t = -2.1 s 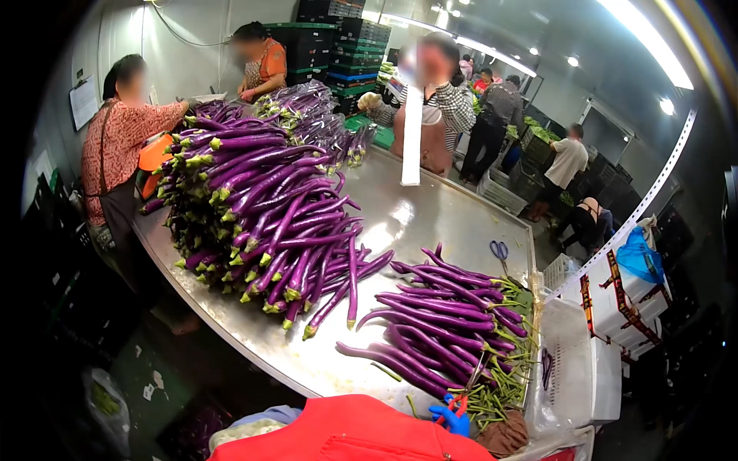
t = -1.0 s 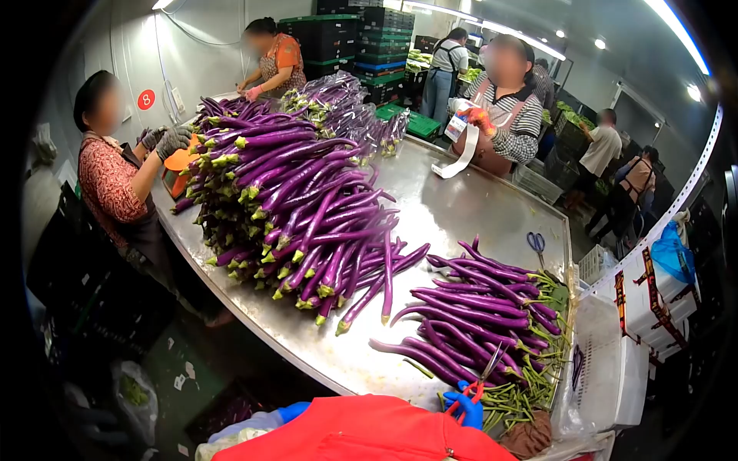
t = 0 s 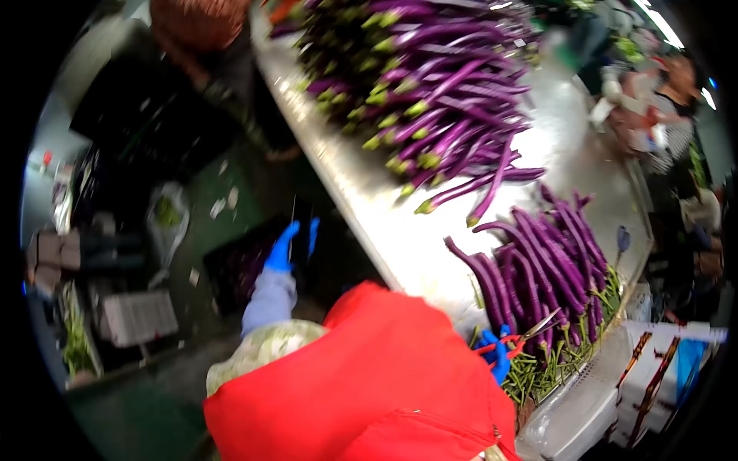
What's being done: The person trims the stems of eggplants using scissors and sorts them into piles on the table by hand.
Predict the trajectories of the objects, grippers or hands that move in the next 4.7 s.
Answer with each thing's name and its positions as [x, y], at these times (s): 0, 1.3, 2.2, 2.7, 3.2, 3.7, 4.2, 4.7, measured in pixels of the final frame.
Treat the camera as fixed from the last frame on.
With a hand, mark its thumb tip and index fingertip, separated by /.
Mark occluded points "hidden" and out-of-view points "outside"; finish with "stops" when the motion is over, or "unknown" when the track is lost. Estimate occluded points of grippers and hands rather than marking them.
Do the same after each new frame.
red-handled scissors: [519, 339] [516, 338] [519, 337] [523, 355] [513, 387] [492, 394] [497, 396] [498, 398]
bunch of purple eggplants: [489, 282] [489, 282] [489, 282] [489, 282] [489, 282] [488, 298] [473, 283] [466, 283]
left hand: [294, 224]/[313, 223] [282, 221]/[311, 210] [364, 302]/[379, 294] [365, 302]/[375, 295] [390, 317]/[396, 311] [495, 328]/[522, 330] [490, 307]/[526, 309] [482, 313]/[506, 311]
right hand: [499, 345]/[505, 330] [498, 340]/[503, 328] [498, 341]/[500, 329] [505, 356]/[503, 344] [500, 385]/[500, 374] [480, 401]/[473, 386] [483, 399]/[482, 388] [483, 401]/[483, 389]

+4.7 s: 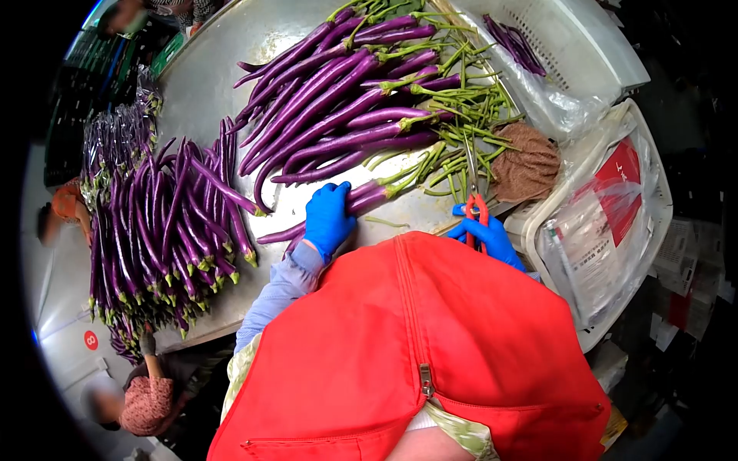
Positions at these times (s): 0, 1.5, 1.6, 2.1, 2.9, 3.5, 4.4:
red-handled scissors: [475, 194] [447, 191] [449, 191] [452, 192] [451, 197] [450, 201] [417, 179]
bunch of purple eggplants: [334, 209] [336, 163] [341, 162] [347, 166] [348, 176] [333, 195] [124, 245]
left hand: [348, 210]/[349, 180] [336, 170]/[330, 137] [346, 172]/[336, 140] [348, 175]/[342, 144] [345, 182]/[345, 151] [349, 184]/[357, 159] [112, 262]/[121, 248]
right hand: [465, 222]/[457, 211] [449, 227]/[449, 193] [447, 225]/[446, 196] [449, 224]/[446, 204] [453, 231]/[447, 209] [450, 222]/[444, 202] [421, 215]/[414, 193]

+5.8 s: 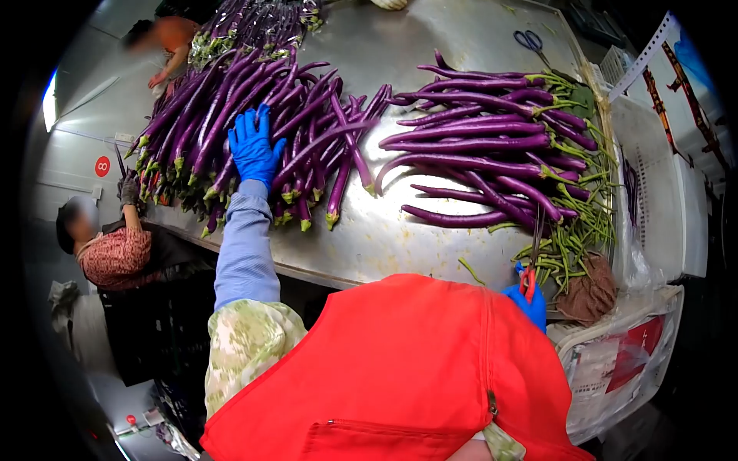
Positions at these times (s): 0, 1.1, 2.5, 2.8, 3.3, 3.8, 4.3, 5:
red-handled scissors: [530, 267] [532, 273] [566, 283] [567, 282] [571, 284] [565, 276] [566, 274] [559, 277]
bunch of purple eggplants: [467, 167] [467, 167] [505, 187] [495, 196] [509, 207] [509, 177] [509, 198] [502, 209]
left hand: [281, 140]/[265, 105] [333, 157]/[344, 128] [506, 205]/[531, 177] [496, 214]/[516, 190] [522, 232]/[522, 216] [521, 209]/[528, 182] [514, 228]/[522, 203] [492, 245]/[500, 227]
right hand: [511, 292]/[518, 272] [512, 294]/[521, 274] [548, 296]/[549, 282] [546, 294]/[545, 280] [557, 294]/[545, 281] [545, 297]/[564, 278] [550, 294]/[568, 276] [545, 302]/[549, 285]

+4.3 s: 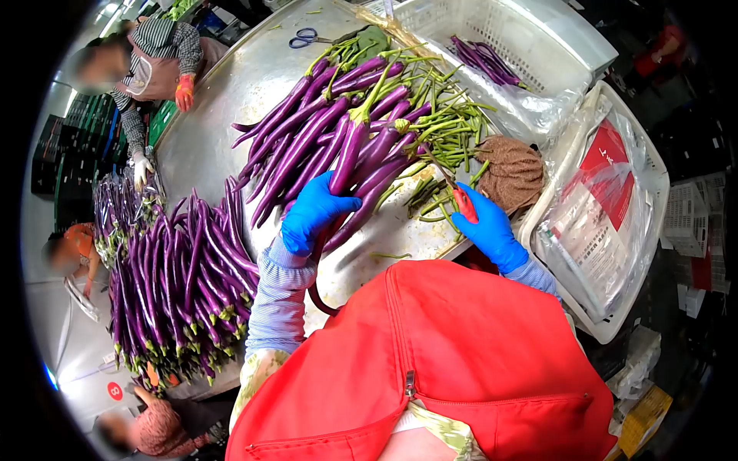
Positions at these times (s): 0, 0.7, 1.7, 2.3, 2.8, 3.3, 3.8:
red-handled scissors: [455, 188] [449, 197] [463, 179] [428, 191] [417, 191] [426, 191] [442, 198]
bunch of purple eggplants: [343, 184] [346, 197] [309, 210] [149, 254] [152, 274] [151, 296] [181, 271]
left hand: [361, 204]/[356, 177] [357, 232]/[358, 210] [318, 228]/[329, 193] [142, 238]/[142, 225] [141, 276]/[147, 254] [137, 271]/[136, 261] [203, 234]/[184, 222]
right hand: [455, 217]/[461, 186] [453, 228]/[450, 210] [456, 210]/[449, 195] [429, 226]/[423, 207] [419, 226]/[414, 205] [426, 227]/[421, 204] [431, 229]/[431, 204]

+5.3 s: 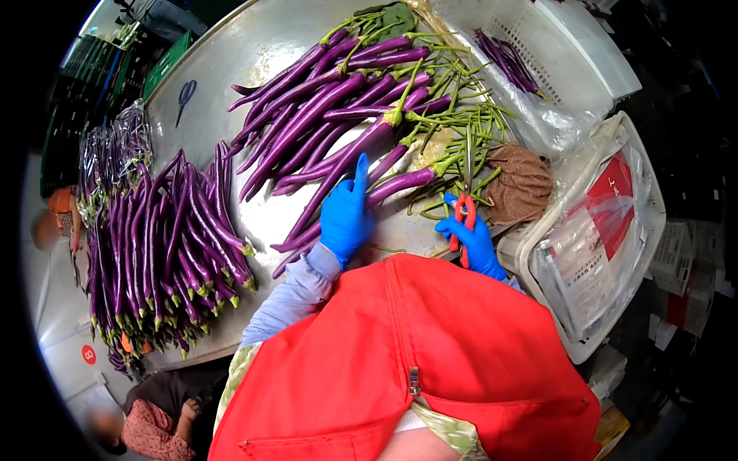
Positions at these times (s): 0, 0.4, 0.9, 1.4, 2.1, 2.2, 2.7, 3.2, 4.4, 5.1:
red-handled scissors: [466, 196] [460, 196] [493, 184] [487, 193] [440, 211] [440, 215] [447, 221] [436, 223] stops
bunch of purple eggplants: [352, 187] [336, 170] [340, 217] [351, 210] [325, 202] [326, 202] [324, 205] [323, 205] [330, 216] [304, 217]
left hand: [359, 208]/[362, 156] [336, 174]/[333, 132] [334, 231]/[339, 190] [347, 219]/[344, 186] [318, 217]/[313, 181] [319, 218]/[314, 181] [312, 219]/[314, 177] [306, 213]/[310, 175] [317, 218]/[329, 185] [302, 219]/[306, 185]
right hand: [448, 225]/[449, 200] [443, 225]/[442, 203] [468, 209]/[469, 185] [463, 220]/[464, 196] [441, 244]/[440, 220] [440, 246]/[437, 231] [450, 253]/[445, 231] [437, 253]/[436, 235] [433, 250]/[433, 236] [432, 237]/[427, 222]

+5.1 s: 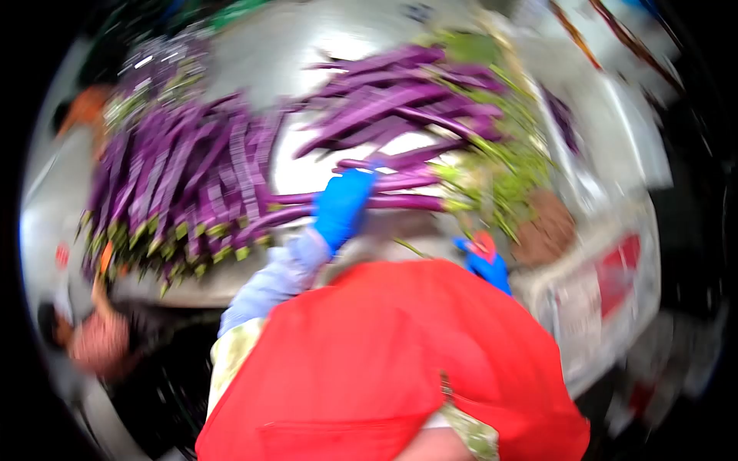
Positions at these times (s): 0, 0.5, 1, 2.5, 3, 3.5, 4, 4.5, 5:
red-handled scissors: [476, 236] [475, 224] [468, 221] [472, 224] [472, 226] [474, 225] [476, 225] [474, 224] [499, 220]
bunch of purple eggplants: [360, 194] [170, 138] [153, 154] [177, 161] stops
long purple eggplant: [267, 163] [267, 163] [267, 163] [267, 163] [271, 141] [268, 135] [274, 131] [275, 143] [286, 135]
left hand: [359, 195]/[381, 163] [145, 135]/[142, 129] [125, 164]/[148, 129] [257, 180]/[245, 140] [281, 164]/[266, 123] [268, 139]/[268, 130] [268, 139]/[271, 119] [290, 175]/[269, 136] [420, 139]/[437, 110]
right hand: [470, 252]/[467, 239] [464, 252]/[461, 237] [461, 250]/[456, 235] [462, 251]/[461, 235] [462, 249]/[462, 232] [463, 250]/[458, 236] [464, 249]/[459, 237] [463, 247]/[460, 233] [478, 239]/[474, 226]

